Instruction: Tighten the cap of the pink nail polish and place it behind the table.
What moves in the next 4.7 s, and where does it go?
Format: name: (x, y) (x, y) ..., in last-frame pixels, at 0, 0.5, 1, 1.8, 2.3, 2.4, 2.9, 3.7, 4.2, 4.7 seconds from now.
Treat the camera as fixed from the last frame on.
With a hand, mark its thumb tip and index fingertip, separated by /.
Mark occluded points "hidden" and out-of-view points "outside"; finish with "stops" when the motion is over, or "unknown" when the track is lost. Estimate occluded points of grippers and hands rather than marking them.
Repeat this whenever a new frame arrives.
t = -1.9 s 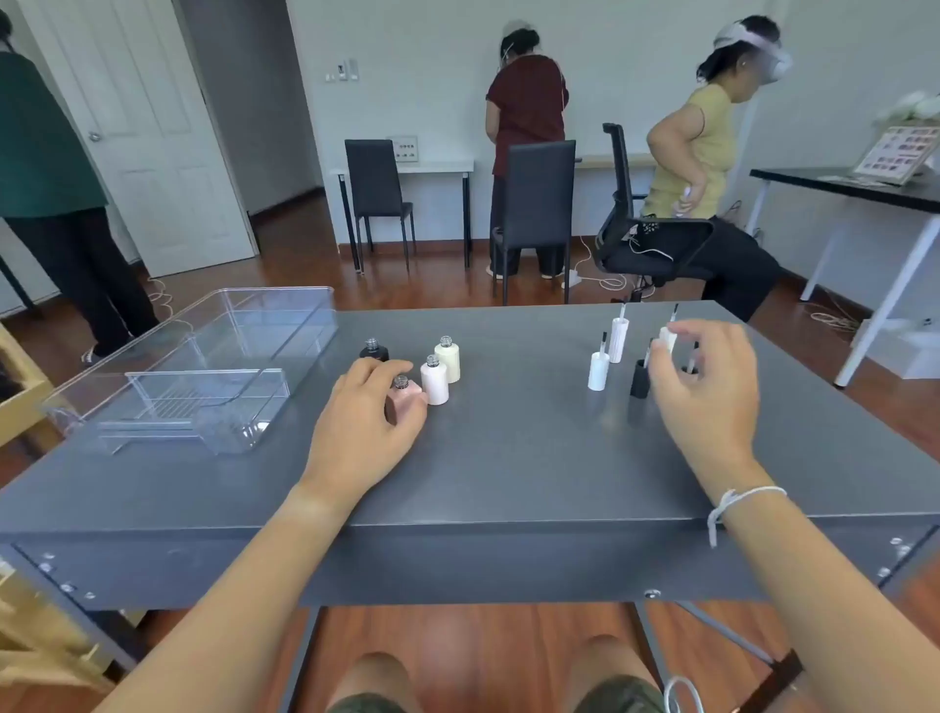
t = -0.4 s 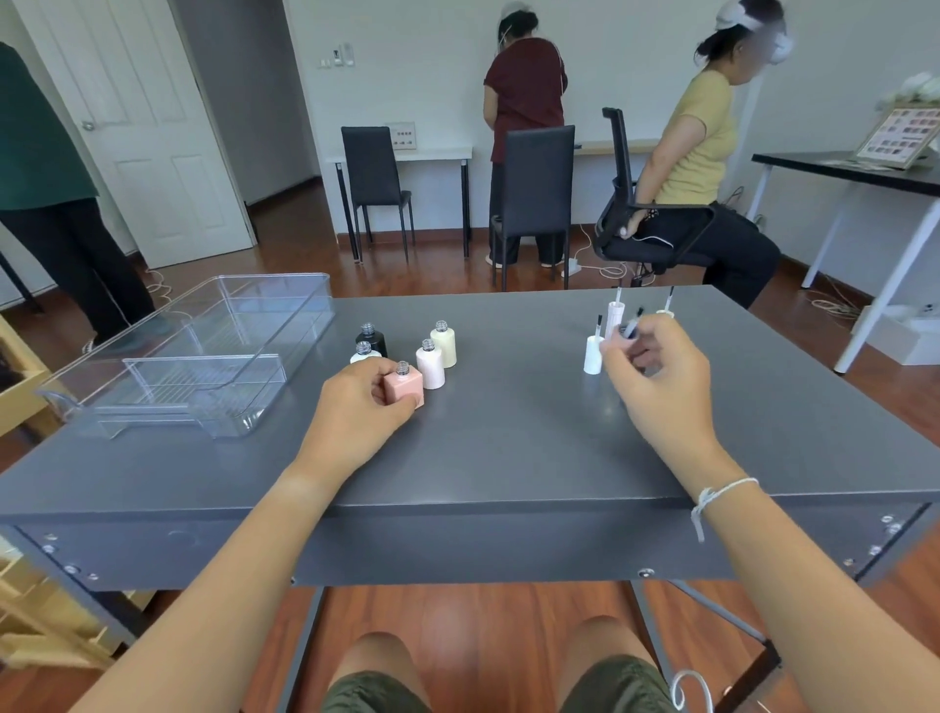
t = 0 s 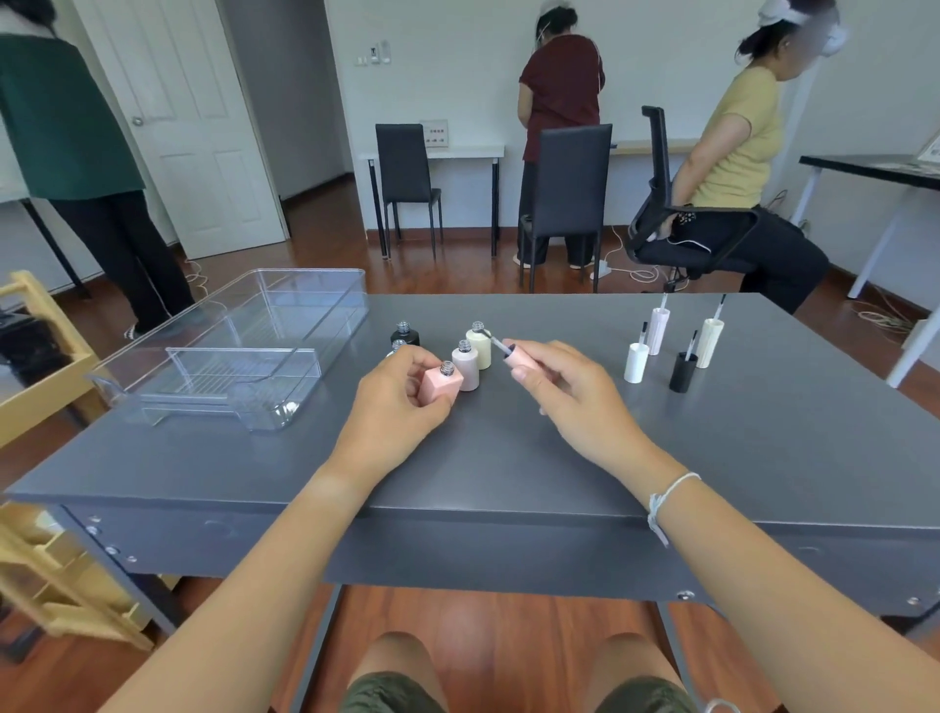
square pink nail polish bottle: (441, 384) (447, 384) (449, 386) (457, 395) stops
pink brush cap: (521, 360) (537, 372) (533, 377) (505, 386) (504, 382) (504, 382) (507, 385) stops
left hand: (452, 396)/(447, 371) (459, 395)/(465, 368) (460, 398)/(470, 372) (468, 406)/(478, 378) stops
right hand: (515, 369)/(496, 348) (519, 377)/(518, 367) (513, 380)/(512, 370) (500, 394)/(488, 376) (503, 388)/(504, 376) (506, 389)/(504, 376) (509, 391)/(501, 381) (518, 379)/(528, 396) (515, 373)/(528, 399) (514, 392)/(519, 393)

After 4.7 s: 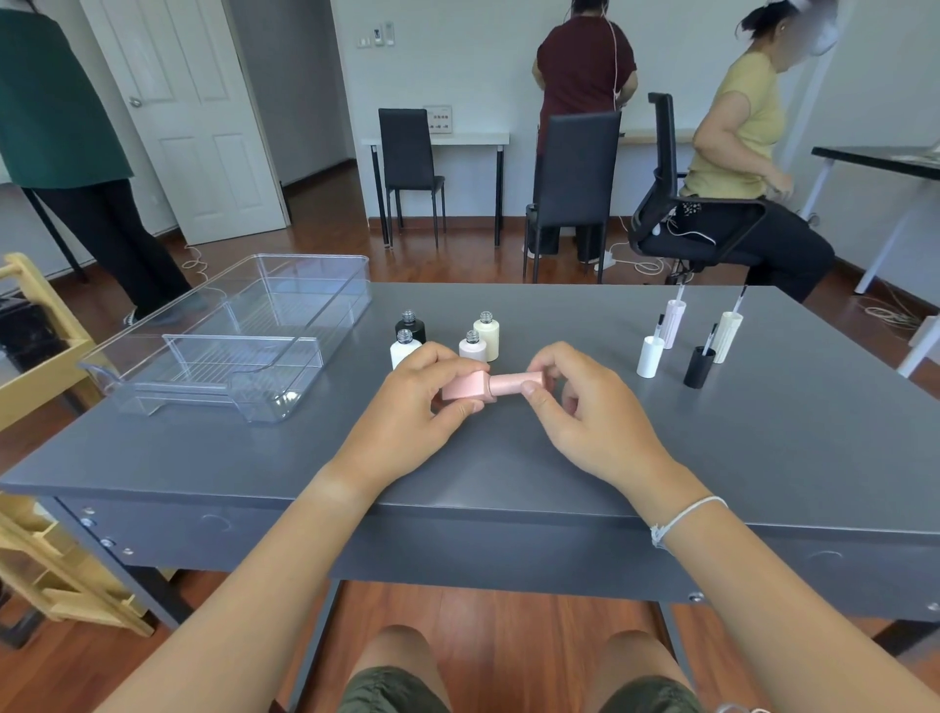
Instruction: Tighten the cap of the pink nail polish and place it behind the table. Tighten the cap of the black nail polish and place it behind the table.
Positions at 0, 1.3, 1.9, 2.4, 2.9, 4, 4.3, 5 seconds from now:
square pink nail polish bottle: (466, 387) (558, 294) (546, 307) stops
pink brush cap: (515, 384) (565, 260) (548, 278) (547, 271) stops
black brush cap: (698, 368) (698, 368) hidden hidden hidden (610, 372) (580, 379) (578, 377)
left hand: (477, 400)/(492, 371) (488, 416)/(487, 389) (489, 417)/(484, 398) (487, 415)/(483, 398) (480, 408)/(482, 397) (401, 273)/(418, 272) (393, 313)/(414, 294) (421, 325)/(430, 316)
right hand: (525, 385)/(531, 386) (557, 232)/(576, 258) (540, 258)/(558, 272) (542, 235)/(558, 245) (626, 354)/(633, 370) (596, 364)/(607, 365) (566, 375)/(581, 370) (562, 374)/(577, 374)

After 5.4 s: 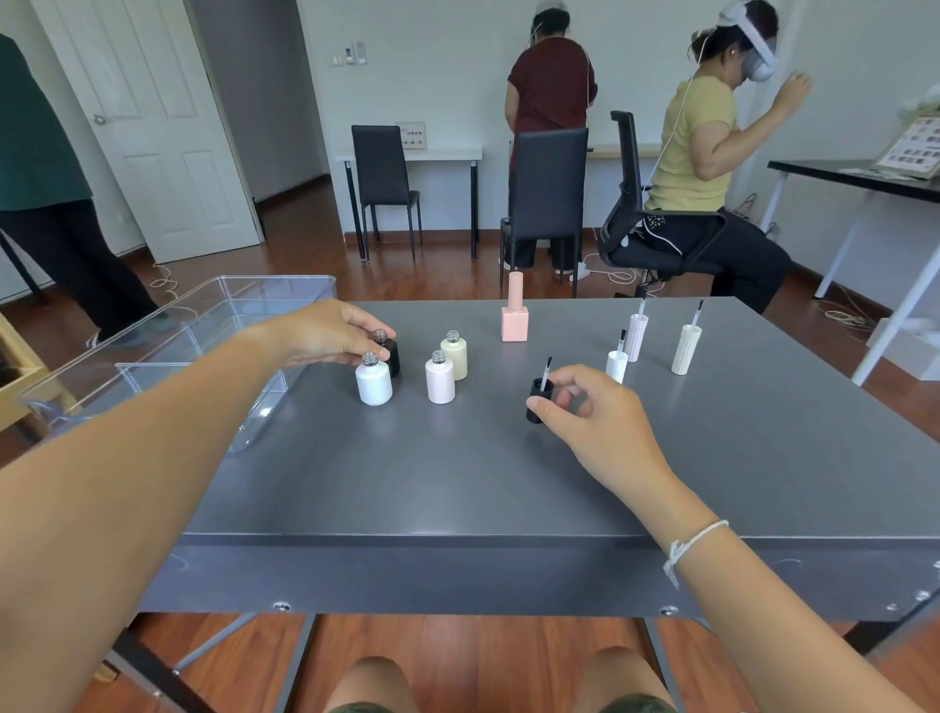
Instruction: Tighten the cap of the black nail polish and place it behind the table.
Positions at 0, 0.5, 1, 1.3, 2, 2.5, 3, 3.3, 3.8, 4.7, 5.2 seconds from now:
black nail polish bottle: (385, 354) (389, 302) (478, 372) (488, 408) (482, 404) (486, 413) (487, 418) stops
black brush cap: (539, 400) (538, 399) (543, 396) (554, 383) (580, 384) (566, 394) (542, 407) (530, 408) (529, 409) (529, 412) (526, 418)
left hand: (388, 355)/(398, 336) (393, 298)/(400, 279) (484, 375)/(496, 352) (496, 413)/(504, 381) (503, 422)/(505, 382) (511, 431)/(513, 390) (516, 439)/(519, 397) stops
right hand: (527, 395)/(541, 393) (528, 395)/(540, 394) (532, 391)/(542, 387) (540, 384)/(541, 368) (556, 384)/(557, 378) (542, 398)/(542, 391) (518, 403)/(533, 423) (530, 386)/(527, 396) (540, 389)/(547, 401) (541, 386)/(561, 427) (534, 402)/(551, 427)

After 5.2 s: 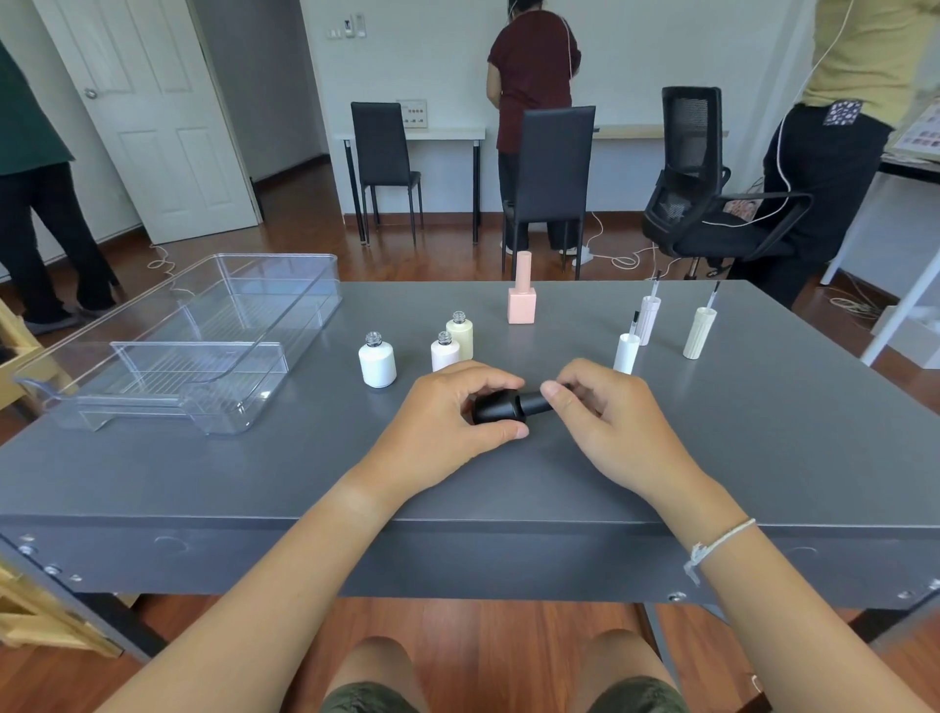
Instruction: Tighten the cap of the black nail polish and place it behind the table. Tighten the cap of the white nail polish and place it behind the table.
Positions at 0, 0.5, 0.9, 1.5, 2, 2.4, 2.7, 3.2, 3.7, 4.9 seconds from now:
black nail polish bottle: (496, 406) (495, 406) (501, 400) (492, 291) (476, 306) stops
black brush cap: (536, 401) (537, 400) (543, 386) (499, 258) (479, 279) stops
white nail polish bottle: (378, 365) (378, 365) (378, 365) (378, 365) (378, 365) (378, 365) (378, 365) (378, 365) (380, 358) (452, 394)
smooth white brush cap: (626, 353) (626, 353) (626, 353) (626, 353) (626, 353) (626, 353) (626, 353) (626, 353) (622, 356) (541, 378)
left hand: (529, 426)/(531, 384) (528, 425)/(532, 384) (526, 421)/(527, 367) (488, 427)/(488, 403) (488, 424)/(488, 400) (485, 419)/(487, 400) (455, 392)/(466, 384) (403, 364)/(356, 320) (392, 361)/(381, 336) (468, 413)/(464, 371)
right hand: (545, 385)/(562, 411) (550, 391)/(561, 403) (553, 375)/(556, 385) (494, 240)/(487, 240) (483, 260)/(473, 253) (484, 251)/(471, 237) (536, 296)/(517, 291) (617, 331)/(650, 317) (610, 344)/(618, 356) (531, 378)/(529, 369)

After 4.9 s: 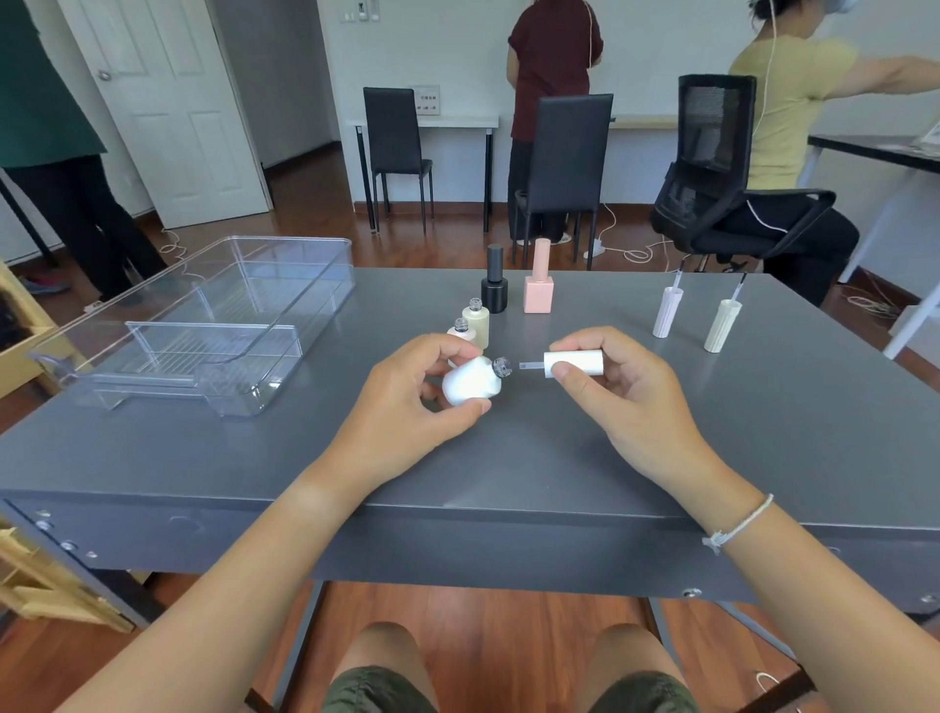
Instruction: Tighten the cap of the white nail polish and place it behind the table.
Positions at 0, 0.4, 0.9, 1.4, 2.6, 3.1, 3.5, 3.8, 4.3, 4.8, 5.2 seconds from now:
white nail polish bottle: (472, 381) (476, 388) (481, 398) (480, 394) (479, 394) (479, 394) (480, 394) (479, 396) (480, 398) (506, 346) (463, 253)
smooth white brush cap: (573, 363) (562, 372) (527, 394) (528, 387) (533, 388) (531, 389) (531, 389) (528, 392) (525, 393) (542, 320) (476, 219)
left hand: (485, 401)/(482, 358) (491, 408)/(495, 364) (495, 421)/(504, 375) (494, 417)/(502, 370) (493, 417)/(502, 372) (494, 418)/(502, 372) (493, 419)/(503, 373) (493, 421)/(503, 375) (494, 420)/(504, 374) (450, 378)/(450, 358) (454, 391)/(441, 366)
right hand: (551, 367)/(550, 358) (541, 377)/(539, 364) (527, 374)/(530, 403) (535, 370)/(534, 388) (531, 384)/(541, 388) (536, 384)/(549, 398) (533, 387)/(545, 394) (545, 368)/(549, 410) (540, 381)/(553, 398) (552, 296)/(560, 314) (472, 190)/(474, 198)

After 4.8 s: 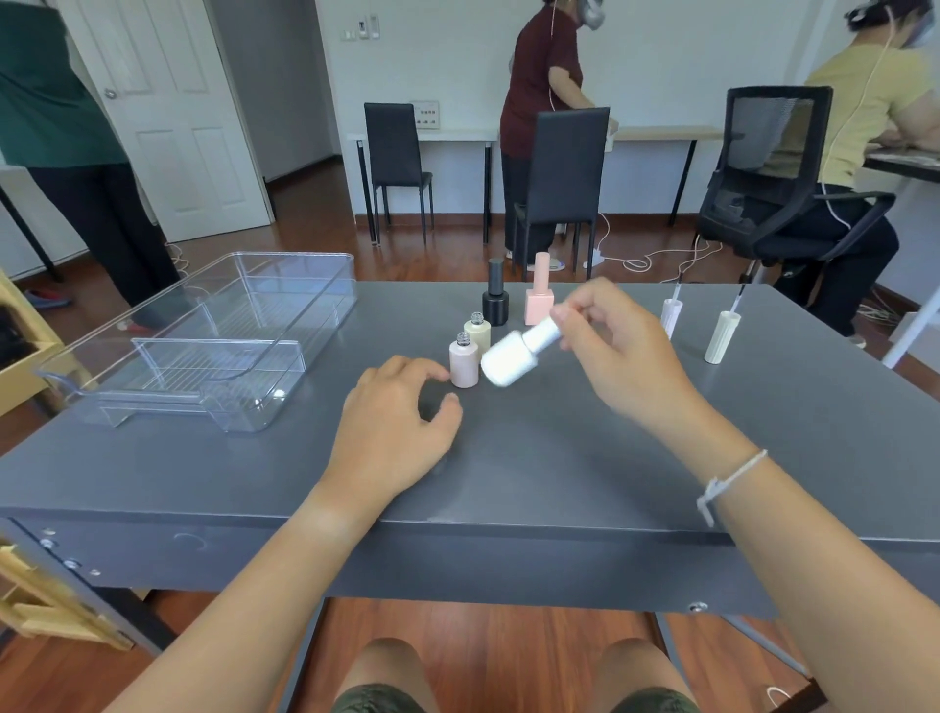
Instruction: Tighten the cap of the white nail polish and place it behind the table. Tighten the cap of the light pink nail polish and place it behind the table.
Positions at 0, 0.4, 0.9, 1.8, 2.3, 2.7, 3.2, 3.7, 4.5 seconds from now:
white nail polish bottle: (508, 360) (464, 268) (458, 295) (463, 305) stops
smooth white brush cap: (543, 334) (477, 235) (458, 266) (463, 273) stops
ribbed light pink brush cap: (670, 316) (670, 316) (670, 316) (670, 316) (670, 316) (670, 316) (656, 310) (547, 340) (565, 337)
left hand: (452, 392)/(453, 372) (457, 404)/(443, 379) (458, 404)/(444, 376) (452, 394)/(438, 362) (472, 365)/(445, 336) (474, 370)/(459, 343) (475, 365)/(467, 348) (470, 369)/(456, 358) (480, 381)/(474, 357)
right hand: (553, 310)/(561, 327) (473, 206)/(475, 214) (457, 251)/(451, 252) (510, 260)/(497, 247) (651, 303)/(687, 277) (650, 309)/(692, 294) (651, 309)/(641, 330) (535, 334)/(516, 326) (546, 330)/(539, 336)

